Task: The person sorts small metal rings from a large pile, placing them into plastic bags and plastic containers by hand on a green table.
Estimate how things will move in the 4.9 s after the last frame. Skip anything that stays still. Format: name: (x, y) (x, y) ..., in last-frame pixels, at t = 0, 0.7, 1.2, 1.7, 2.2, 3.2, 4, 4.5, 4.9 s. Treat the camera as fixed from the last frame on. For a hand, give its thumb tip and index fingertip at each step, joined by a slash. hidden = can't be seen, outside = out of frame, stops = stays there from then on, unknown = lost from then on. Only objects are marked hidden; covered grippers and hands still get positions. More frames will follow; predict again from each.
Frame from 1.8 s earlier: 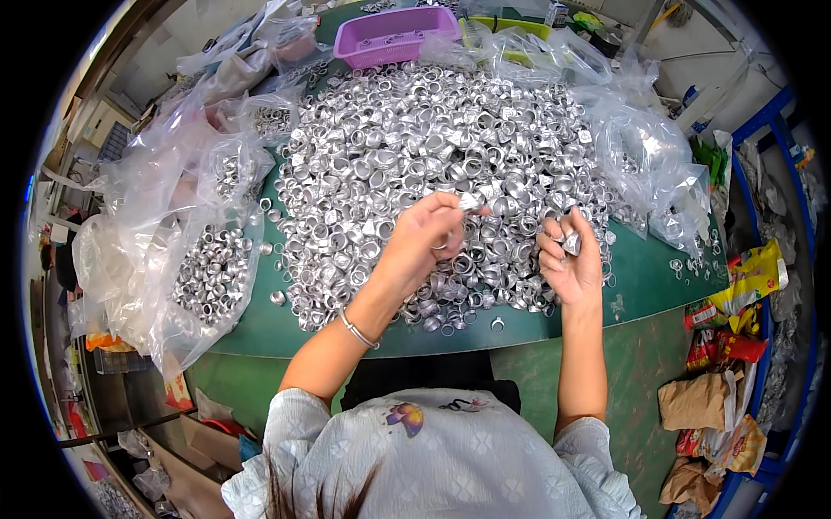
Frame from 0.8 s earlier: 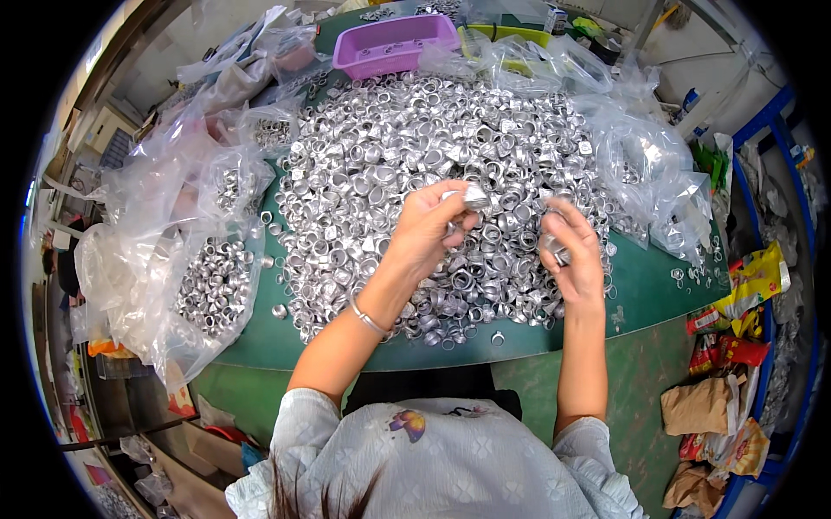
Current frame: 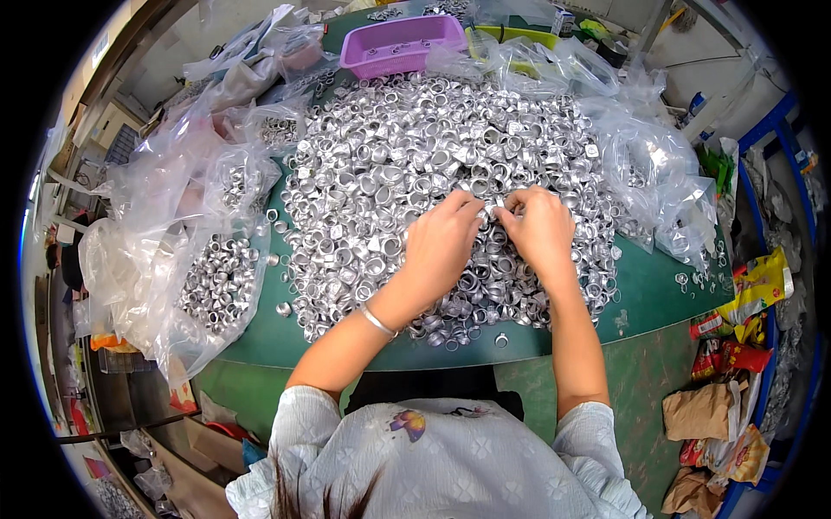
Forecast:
handful of silver rings: (483, 214) hidden hidden hidden (487, 240) (385, 315) (329, 300) hidden hidden
handful of silver rings: (573, 230) (582, 210) (600, 249) (577, 240) (587, 248) hidden hidden hidden hidden
left hand: (483, 223)/(482, 209) (513, 219)/(516, 207) (510, 259)/(517, 248) (509, 258)/(502, 249) (492, 219)/(502, 227) (390, 289)/(408, 280) (301, 285)/(307, 265) (191, 295)/(188, 289) (333, 277)/(327, 256)
right hand: (500, 212)/(512, 208) (590, 182)/(584, 175) (617, 231)/(608, 213) (568, 231)/(571, 223) (593, 226)/(585, 219) (367, 340)/(368, 316) (351, 333)/(342, 326) (430, 301)/(423, 287) (473, 263)/(470, 252)

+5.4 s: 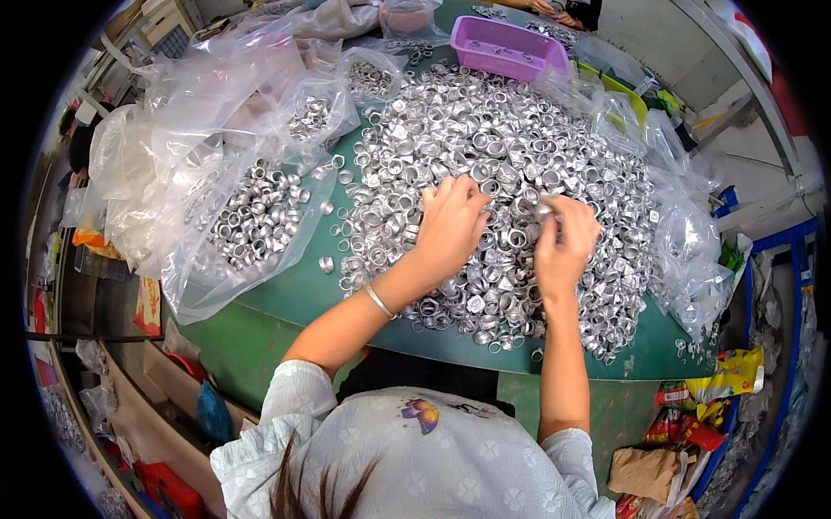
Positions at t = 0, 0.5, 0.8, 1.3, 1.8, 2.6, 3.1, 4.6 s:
handful of silver rings: (544, 210) (587, 215) (584, 229) (572, 255) (598, 227) (618, 227) (630, 227) hidden
left hand: (486, 218)/(489, 203) (501, 189)/(509, 176) (500, 185)/(505, 176) (533, 241)/(540, 203) (497, 186)/(502, 173) (546, 192)/(547, 166) (563, 159)/(553, 163) (521, 151)/(508, 132)
right hand: (553, 218)/(552, 204) (582, 212)/(582, 197) (574, 229)/(577, 213) (565, 248)/(564, 237) (580, 223)/(590, 206) (566, 193)/(574, 173) (638, 205)/(625, 195) (582, 189)/(599, 196)

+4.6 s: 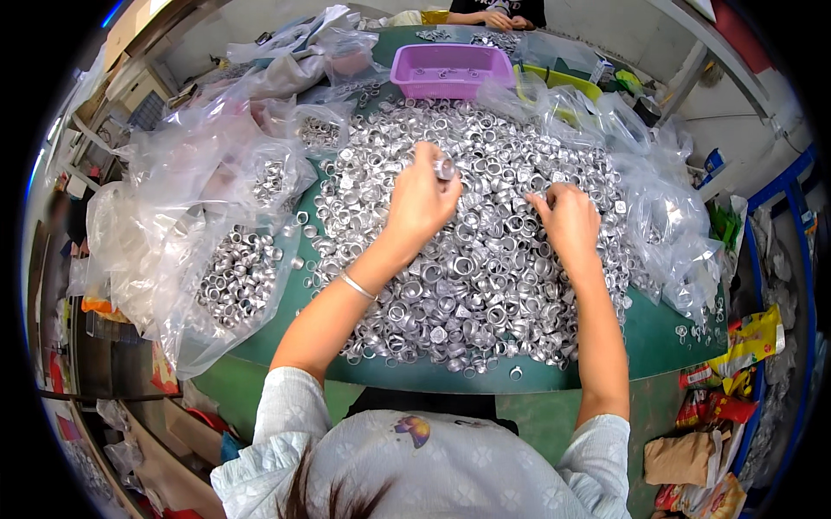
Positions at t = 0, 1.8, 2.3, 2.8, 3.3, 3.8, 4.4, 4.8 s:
handful of silver rings: hidden (424, 356) (222, 262) hidden hidden hidden hidden hidden
handful of silver rings: hidden hidden hidden hidden (521, 258) (509, 257) (547, 249) (542, 245)
left hand: (455, 176)/(440, 161) (415, 323)/(435, 325) (205, 258)/(213, 244) (236, 283)/(224, 276) (410, 266)/(400, 239) (424, 288)/(421, 267) (452, 257)/(449, 234) (472, 246)/(466, 218)
right hand: (532, 198)/(553, 201) (424, 378)/(424, 327) (464, 327)/(462, 306) (454, 298)/(459, 274) (512, 264)/(516, 240) (483, 273)/(486, 261) (537, 236)/(533, 239) (530, 224)/(528, 208)

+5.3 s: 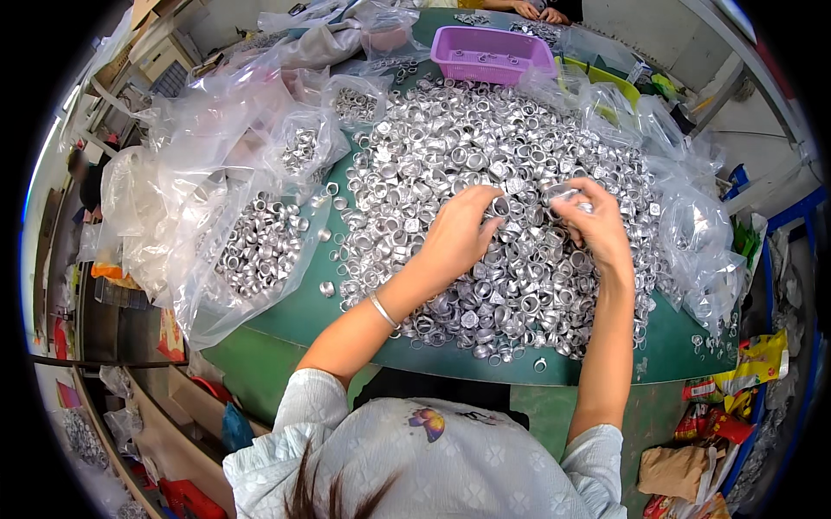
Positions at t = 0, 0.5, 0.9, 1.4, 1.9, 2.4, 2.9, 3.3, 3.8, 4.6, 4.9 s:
handful of silver rings: (566, 197) (540, 181) (577, 202) (579, 187) (552, 190) (505, 238) (447, 296) (411, 301) (247, 244) hidden hidden
few silver rings: (497, 205) (479, 174) (464, 151) (444, 147) (469, 157) (431, 178) hidden hidden hidden hidden hidden
silver ring: hidden hidden hidden hidden hidden hidden hidden hidden hidden (535, 160) (591, 243)
left hand: (500, 220)/(500, 193) (493, 177)/(495, 155) (471, 142)/(480, 140) (457, 137)/(457, 142) (482, 162)/(475, 164) (431, 144)/(453, 149) (454, 258)/(478, 263) (403, 272)/(422, 267) (226, 243)/(234, 232) (424, 251)/(430, 232) (431, 267)/(434, 248)
right hand: (553, 203)/(556, 192) (520, 187)/(530, 175) (569, 171)/(567, 174) (578, 171)/(579, 158) (528, 162)/(530, 141) (511, 168)/(527, 166) (443, 311)/(442, 291) (398, 323)/(403, 295) (473, 281)/(476, 277) (533, 174)/(537, 165) (595, 241)/(584, 224)

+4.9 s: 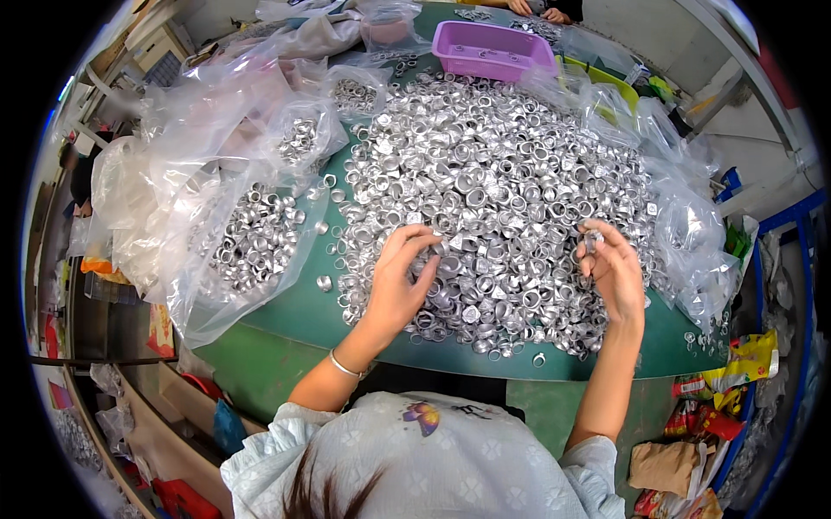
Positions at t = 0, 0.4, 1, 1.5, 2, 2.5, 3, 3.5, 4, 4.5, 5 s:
silver ring: (592, 240) (575, 260) hidden hidden hidden hidden hidden hidden hidden hidden hidden
handful of silver rings: hidden hidden hidden hidden (621, 296) (642, 290) (652, 258) (644, 246) (668, 255) (658, 243) (643, 227)
few silver rings: hidden hidden hidden hidden hidden hidden hidden hidden (558, 144) (541, 140) (560, 143)
left hand: (433, 261)/(437, 241) (427, 266)/(432, 248) (402, 268)/(408, 254) (459, 299)/(470, 289) (513, 284)/(528, 268) (533, 272)/(539, 265) (566, 214)/(569, 197) (572, 175)/(574, 163) (560, 136)/(566, 140) (544, 145)/(552, 141) (576, 145)/(571, 140)
right hand: (596, 238)/(585, 222) (585, 263)/(575, 256) (714, 286)/(714, 286) (605, 291)/(611, 296) (611, 283)/(614, 287) (653, 283)/(647, 270) (649, 254)/(650, 247) (636, 234)/(639, 234) (675, 233)/(671, 233) (670, 225)/(663, 226) (638, 223)/(642, 219)

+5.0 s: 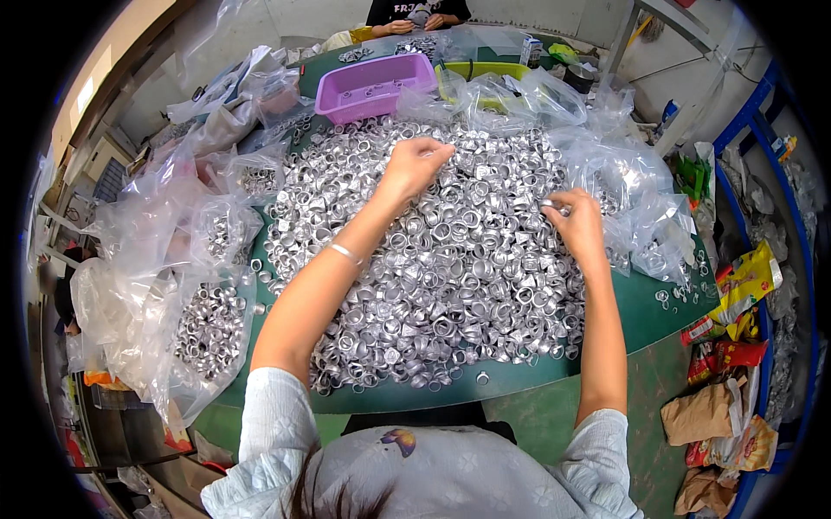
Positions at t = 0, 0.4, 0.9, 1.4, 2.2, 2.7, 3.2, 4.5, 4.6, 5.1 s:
handful of silver rings: (558, 208) (584, 222) (574, 223) (516, 228) (516, 237) (526, 261) (674, 249) (560, 248) (554, 251) (547, 211)
few silver rings: (439, 160) (457, 155) (420, 163) (461, 211) (445, 193) (488, 236) (446, 272) (453, 269) (433, 275) (443, 216)
left hand: (451, 157)/(449, 152) (464, 170)/(460, 148) (436, 172)/(438, 157) (476, 226)/(475, 203) (458, 202)/(457, 174) (491, 246)/(501, 211) (465, 276)/(476, 264) (463, 259)/(472, 244) (437, 250)/(454, 245) (459, 218)/(452, 207)
right hand: (552, 206)/(556, 199) (589, 208)/(578, 184) (580, 207)/(570, 198) (495, 226)/(494, 211) (502, 216)/(496, 204) (521, 246)/(514, 234) (667, 242)/(674, 238) (568, 232)/(555, 214) (564, 232)/(549, 216) (532, 209)/(535, 190)

